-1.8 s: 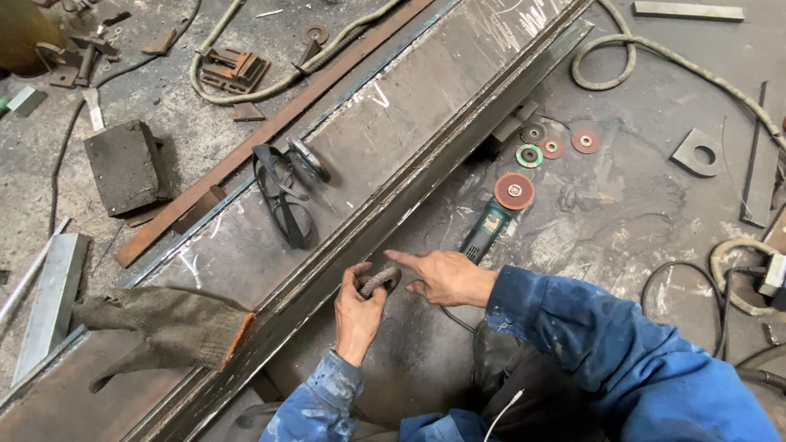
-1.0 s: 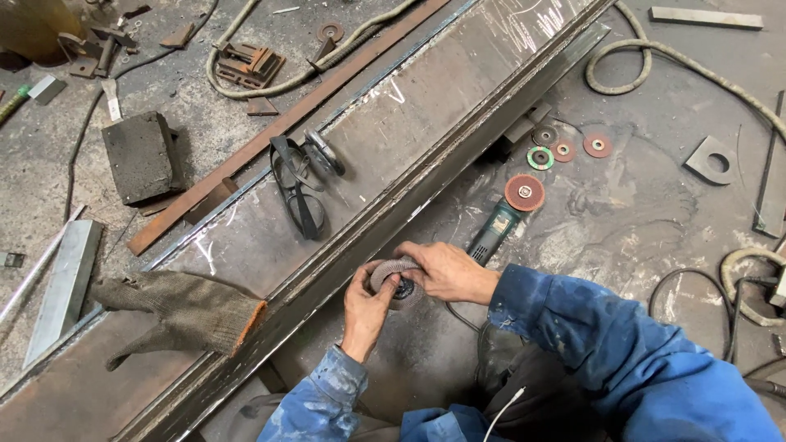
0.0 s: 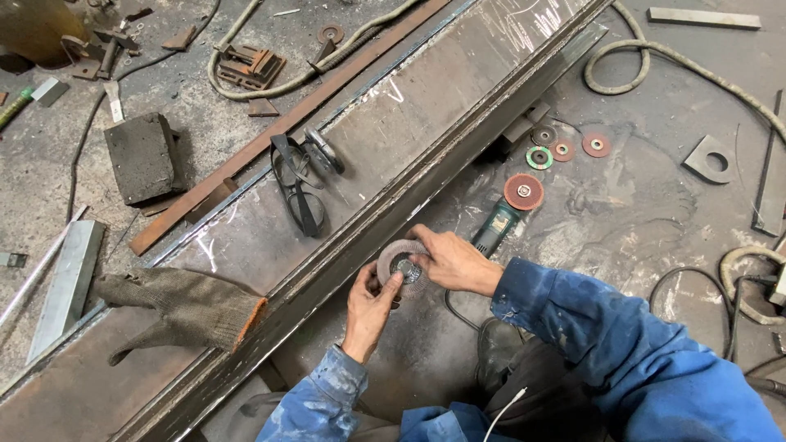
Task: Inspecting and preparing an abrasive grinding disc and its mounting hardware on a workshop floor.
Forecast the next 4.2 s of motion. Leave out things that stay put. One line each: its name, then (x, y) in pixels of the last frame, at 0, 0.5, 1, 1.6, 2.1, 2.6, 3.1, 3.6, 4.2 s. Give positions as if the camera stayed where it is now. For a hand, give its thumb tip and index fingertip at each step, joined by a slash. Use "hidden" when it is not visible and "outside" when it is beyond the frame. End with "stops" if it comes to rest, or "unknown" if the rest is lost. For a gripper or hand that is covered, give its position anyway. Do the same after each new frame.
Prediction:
abrasive flap disc with green label: (403, 266) (406, 281) (404, 285) (402, 284) (400, 280) (396, 274) (392, 272) (403, 282) (400, 281)
left hand: (399, 276)/(389, 263) (406, 283)/(406, 280) (403, 289)/(404, 285) (406, 293)/(407, 290) (402, 286)/(402, 275) (399, 281)/(398, 270) (396, 281)/(393, 273) (401, 284)/(405, 270) (394, 278)/(387, 257)
right hand: (412, 260)/(411, 237) (408, 274)/(396, 250) (410, 277)/(395, 252) (411, 277)/(394, 251) (410, 274)/(404, 246) (413, 272)/(412, 247) (416, 282)/(395, 240) (409, 277)/(398, 243) (408, 280)/(417, 250)

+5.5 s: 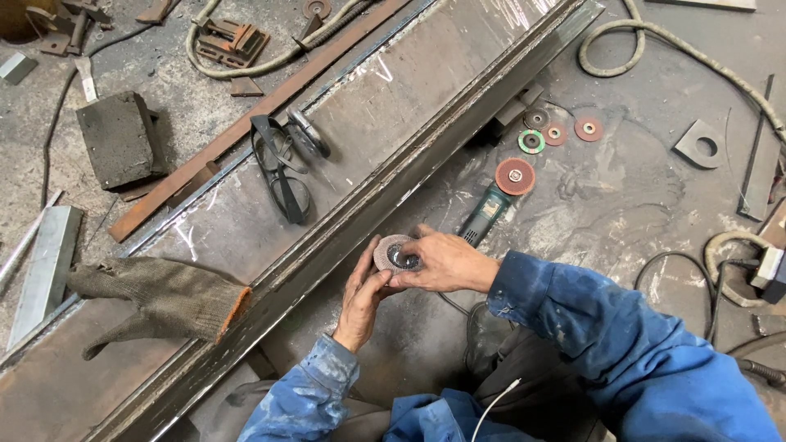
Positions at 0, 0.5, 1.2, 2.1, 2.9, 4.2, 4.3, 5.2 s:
abrasive flap disc with green label: (398, 257) (389, 260) (385, 260) (402, 256) (395, 264) (393, 272) (393, 271) (400, 269)
left hand: (384, 272)/(378, 239) (375, 262)/(375, 234) (374, 259)/(378, 244) (382, 263)/(382, 252) (360, 258)/(400, 254) (387, 271)/(388, 247) (386, 267)/(391, 247) (385, 265)/(390, 244)
right hand: (396, 287)/(404, 253) (397, 284)/(398, 261) (391, 276)/(396, 266) (404, 289)/(405, 219) (389, 298)/(382, 230) (393, 306)/(372, 250) (393, 303)/(377, 248) (398, 304)/(387, 244)

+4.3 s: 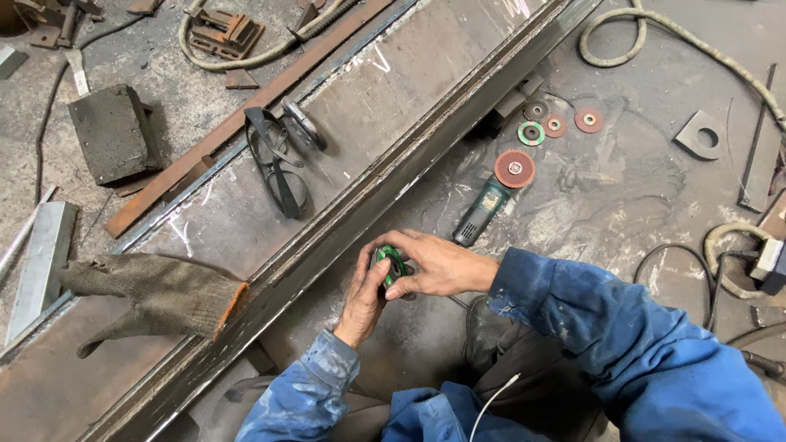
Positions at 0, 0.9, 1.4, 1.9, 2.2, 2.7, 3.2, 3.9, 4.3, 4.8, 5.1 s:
abrasive flap disc with green label: (389, 265) (397, 264) (393, 266) (396, 257) (393, 258) (398, 252) (402, 248) (399, 253) (396, 257) (395, 255) (398, 250)
left hand: (383, 262)/(388, 241) (382, 259)/(387, 238) (367, 252)/(389, 241) (380, 258)/(386, 235) (372, 252)/(388, 233) (369, 252)/(399, 246) (382, 255)/(402, 255) (369, 251)/(391, 252) (392, 258)/(387, 245) (392, 260)/(369, 238) (398, 263)/(396, 254)
right hand: (390, 298)/(374, 242) (395, 299)/(383, 238) (406, 307)/(376, 235) (389, 289)/(392, 223) (398, 303)/(385, 224) (393, 285)/(394, 220) (392, 273)/(405, 217) (406, 259)/(402, 216) (407, 249)/(412, 230) (408, 246)/(411, 230) (409, 241)/(410, 226)

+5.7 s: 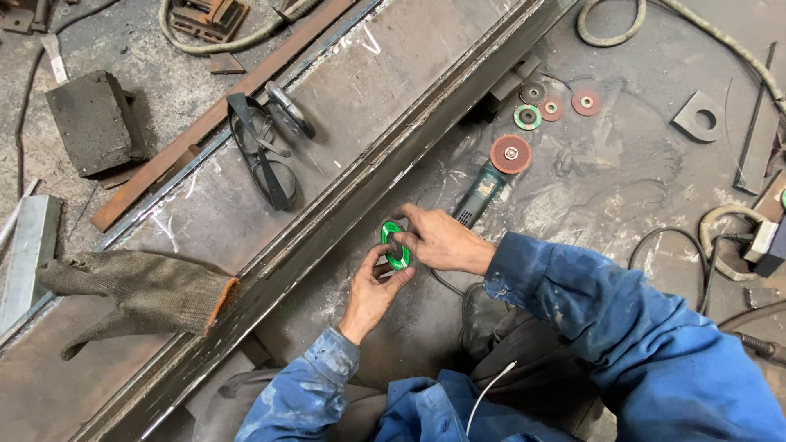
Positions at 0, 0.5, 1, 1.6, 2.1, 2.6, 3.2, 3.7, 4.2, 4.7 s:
abrasive flap disc with green label: (394, 244) (386, 241) (394, 242) (397, 242) (392, 244) (394, 254) (403, 261) (394, 256) (391, 261) (401, 253)
left hand: (412, 273)/(398, 248) (379, 248)/(388, 240) (372, 247)/(397, 254) (377, 247)/(368, 222) (393, 255)/(393, 250) (396, 256)/(394, 250) (384, 256)/(412, 271) (369, 250)/(406, 252) (363, 246)/(385, 244) (388, 254)/(378, 238)
right hand: (399, 236)/(398, 213) (398, 248)/(390, 212) (401, 276)/(384, 210) (396, 277)/(398, 216) (398, 278)/(389, 219) (404, 288)/(393, 226) (393, 289)/(391, 219) (399, 285)/(381, 219) (399, 263)/(390, 229) (407, 240)/(402, 218)

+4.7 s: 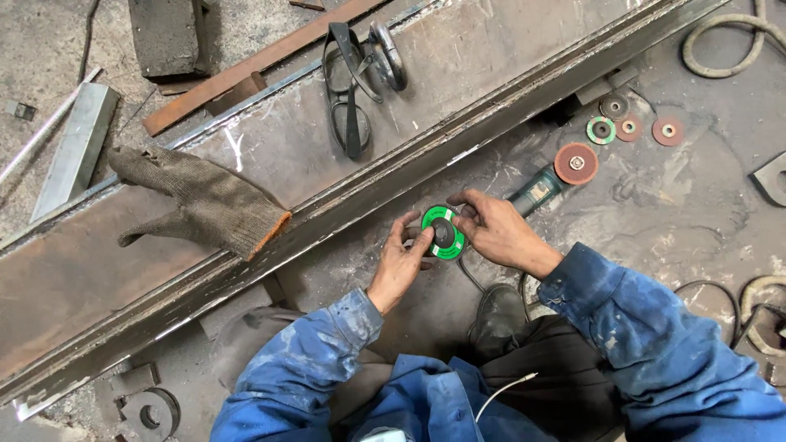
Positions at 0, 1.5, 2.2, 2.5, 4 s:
left hand: (430, 231)/(419, 213) (416, 224)/(442, 225) (435, 245)/(434, 238) (431, 248)/(434, 239) (437, 243)/(426, 222)
right hand: (455, 221)/(453, 198) (436, 257)/(443, 187) (446, 230)/(447, 199) stops

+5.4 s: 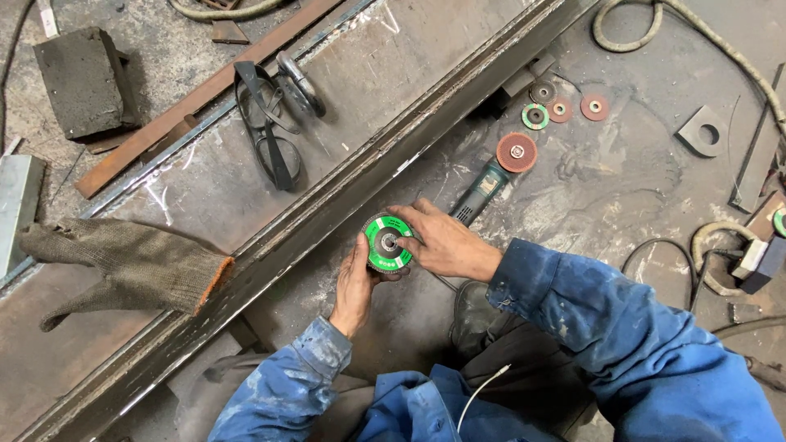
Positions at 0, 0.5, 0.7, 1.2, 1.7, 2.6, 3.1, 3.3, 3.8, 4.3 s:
left hand: (358, 235)/(391, 239) (362, 240)/(393, 245) (380, 245)/(379, 234) (389, 250)/(386, 237) (410, 264)/(402, 242) (376, 243)/(387, 235) (391, 253)/(375, 232) (389, 251)/(376, 228) (393, 253)/(373, 222) (400, 254)/(373, 226)
right hand: (399, 245)/(390, 208) (400, 240)/(393, 212) (401, 235)/(395, 210) (400, 231)/(396, 204) (396, 228)/(397, 204) (400, 231)/(400, 208) (397, 238)/(400, 219) (398, 239)/(392, 213) (395, 248)/(390, 217) (390, 243)/(388, 212)

